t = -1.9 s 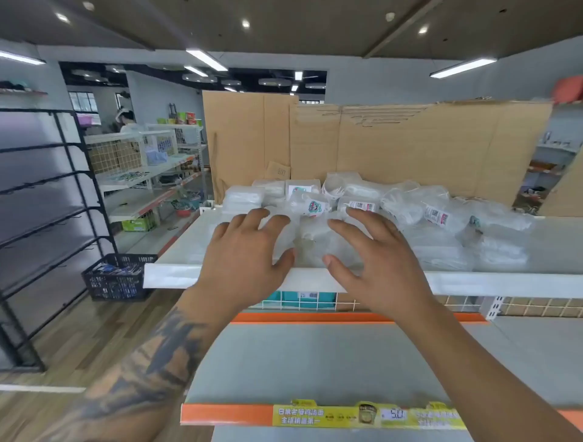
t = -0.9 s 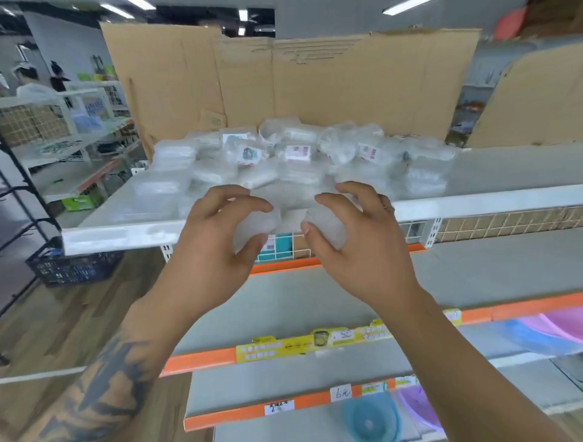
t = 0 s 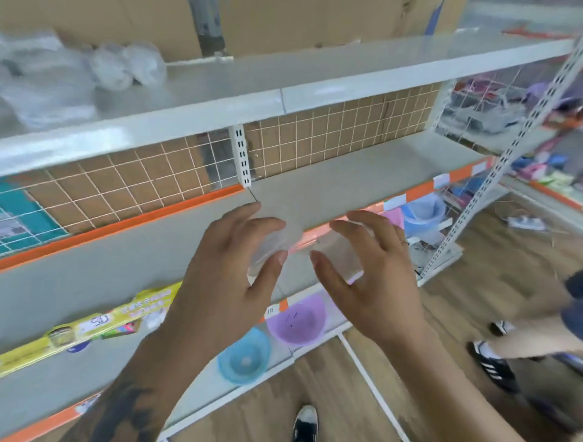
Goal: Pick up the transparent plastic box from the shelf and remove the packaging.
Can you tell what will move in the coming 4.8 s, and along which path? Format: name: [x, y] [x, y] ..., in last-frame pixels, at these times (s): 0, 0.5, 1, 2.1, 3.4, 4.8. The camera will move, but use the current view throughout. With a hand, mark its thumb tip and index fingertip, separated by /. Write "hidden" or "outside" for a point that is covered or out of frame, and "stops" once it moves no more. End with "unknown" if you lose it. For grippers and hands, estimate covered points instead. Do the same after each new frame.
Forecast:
clear plastic box with label: [273, 246] [381, 59] [418, 31] [429, 28] [434, 33] [432, 42]
clear plastic box with label: [339, 255] [423, 70] [459, 23] [451, 23] outside [479, 23]
left hand: [278, 256]/[280, 229] [378, 69]/[380, 51] [423, 34]/[424, 18] [433, 36]/[435, 21] outside/[437, 3] [456, 35]/[430, 30]
right hand: [320, 254]/[332, 225] [407, 69]/[420, 50] [444, 27]/[444, 14] [438, 29]/[436, 25] [456, 7]/[444, 8] [473, 35]/[463, 26]

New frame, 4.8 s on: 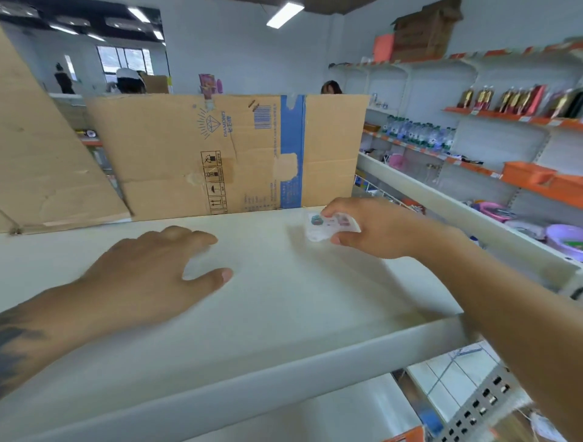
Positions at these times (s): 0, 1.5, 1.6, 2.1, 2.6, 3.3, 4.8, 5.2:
clear plastic box with label: [196, 264] [267, 235] [264, 234] [267, 211] [273, 222] [324, 216] [337, 204] [346, 204]
clear plastic box with label: [329, 225] [368, 202] [368, 202] [368, 202] [368, 202] hidden [380, 200] [379, 200]
left hand: [232, 267]/[221, 230] [260, 237]/[255, 228] [265, 233]/[256, 228] [248, 187]/[258, 210] [285, 254]/[270, 190] [308, 271]/[295, 236] [370, 232]/[351, 205] [358, 228]/[340, 205]
right hand: [333, 237]/[323, 215] [296, 253]/[271, 234] [287, 251]/[275, 232] [287, 219]/[290, 201] [293, 244]/[279, 211] [347, 225]/[321, 209] [370, 229]/[357, 216] [371, 225]/[362, 203]

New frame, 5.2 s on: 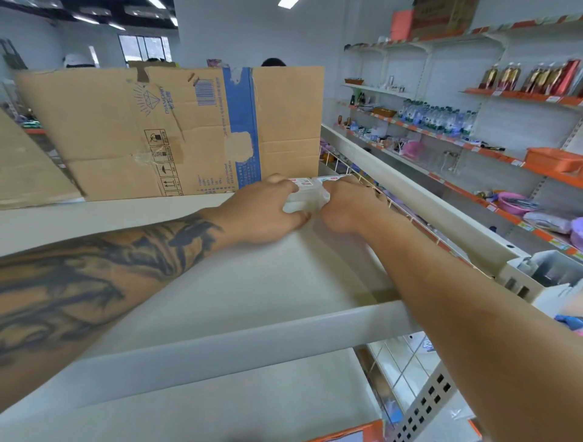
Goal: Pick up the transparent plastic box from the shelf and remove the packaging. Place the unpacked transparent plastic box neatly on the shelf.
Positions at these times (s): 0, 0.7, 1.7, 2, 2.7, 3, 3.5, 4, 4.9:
left hand: [308, 212]/[297, 188] [295, 208]/[293, 184] [121, 292]/[147, 271] outside outside unknown
right hand: [327, 209]/[324, 187] [326, 212]/[325, 196] [217, 255]/[249, 236] outside/[52, 301] outside unknown

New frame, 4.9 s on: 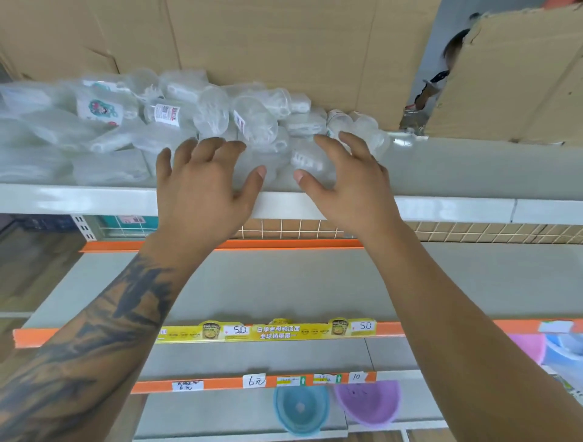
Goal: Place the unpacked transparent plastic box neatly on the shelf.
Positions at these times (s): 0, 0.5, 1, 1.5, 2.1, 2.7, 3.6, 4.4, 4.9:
clear plastic box with label: [257, 166] [246, 167] [338, 187] outside outside outside outside outside outside
clear plastic box with label: [312, 160] [311, 161] [410, 181] outside outside outside outside outside outside
left hand: [257, 170]/[237, 149] [252, 169]/[244, 151] [347, 194]/[332, 165] outside outside outside outside outside outside
right hand: [299, 171]/[316, 139] [299, 168]/[317, 143] [397, 193]/[416, 164] outside outside outside outside outside outside

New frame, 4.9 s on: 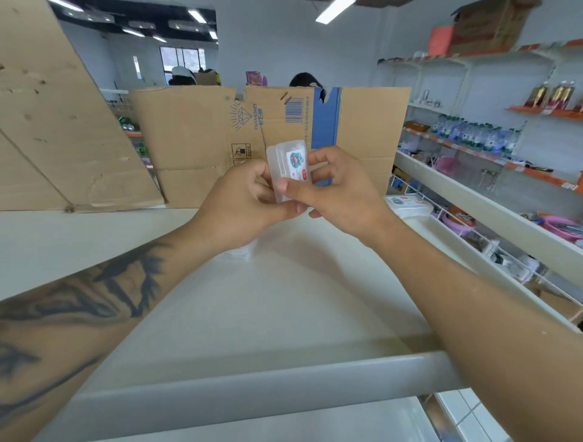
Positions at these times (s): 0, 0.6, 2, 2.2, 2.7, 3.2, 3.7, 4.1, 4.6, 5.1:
clear plastic box with label: [240, 250] [224, 242] [261, 175] [269, 184] [278, 224] [268, 218] [276, 206] [278, 209] [271, 208] [271, 208]
clear plastic box with label: [290, 170] [309, 201] hidden hidden hidden [319, 207] stops
left hand: [306, 211]/[285, 191] [237, 271]/[248, 220] [247, 177]/[242, 177] [269, 220]/[251, 196] [254, 244]/[279, 189] [264, 233]/[263, 192] [295, 242]/[278, 198] [306, 240]/[282, 206] [284, 423]/[255, 325] unknown
right hand: [277, 184]/[301, 168] [318, 213]/[308, 191] [281, 172]/[293, 182] [282, 174]/[290, 173] [277, 199]/[285, 194] [304, 282]/[304, 251] [304, 283]/[304, 256] [302, 282]/[306, 276] [331, 398]/[334, 318] unknown

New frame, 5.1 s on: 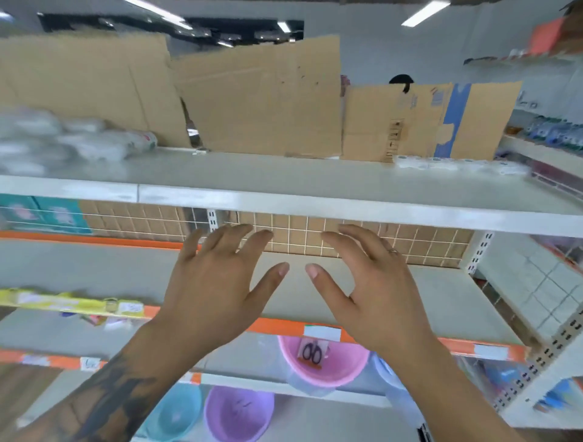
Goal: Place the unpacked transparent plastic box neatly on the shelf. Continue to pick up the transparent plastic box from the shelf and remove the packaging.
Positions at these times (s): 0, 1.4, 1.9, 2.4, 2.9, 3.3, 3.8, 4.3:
clear plastic box: hidden [35, 156] [48, 160] [84, 149] [157, 169] [264, 203] [344, 180] [343, 162]
small wrapped clear plastic container: hidden [102, 139] [109, 140] [128, 142] [205, 173] [325, 224] [389, 195] [389, 150]
left hand: [278, 265]/[262, 242] [40, 161]/[43, 143] [54, 166]/[62, 151] [84, 158]/[97, 137] [159, 174]/[174, 147] [266, 212]/[283, 177] [355, 190]/[359, 157] [354, 169]/[352, 149]
right hand: [316, 266]/[326, 239] [89, 153]/[102, 131] [98, 153]/[111, 134] [119, 155]/[134, 135] [192, 187]/[211, 162] [303, 247]/[332, 214] [371, 210]/[394, 182] [379, 160]/[391, 141]

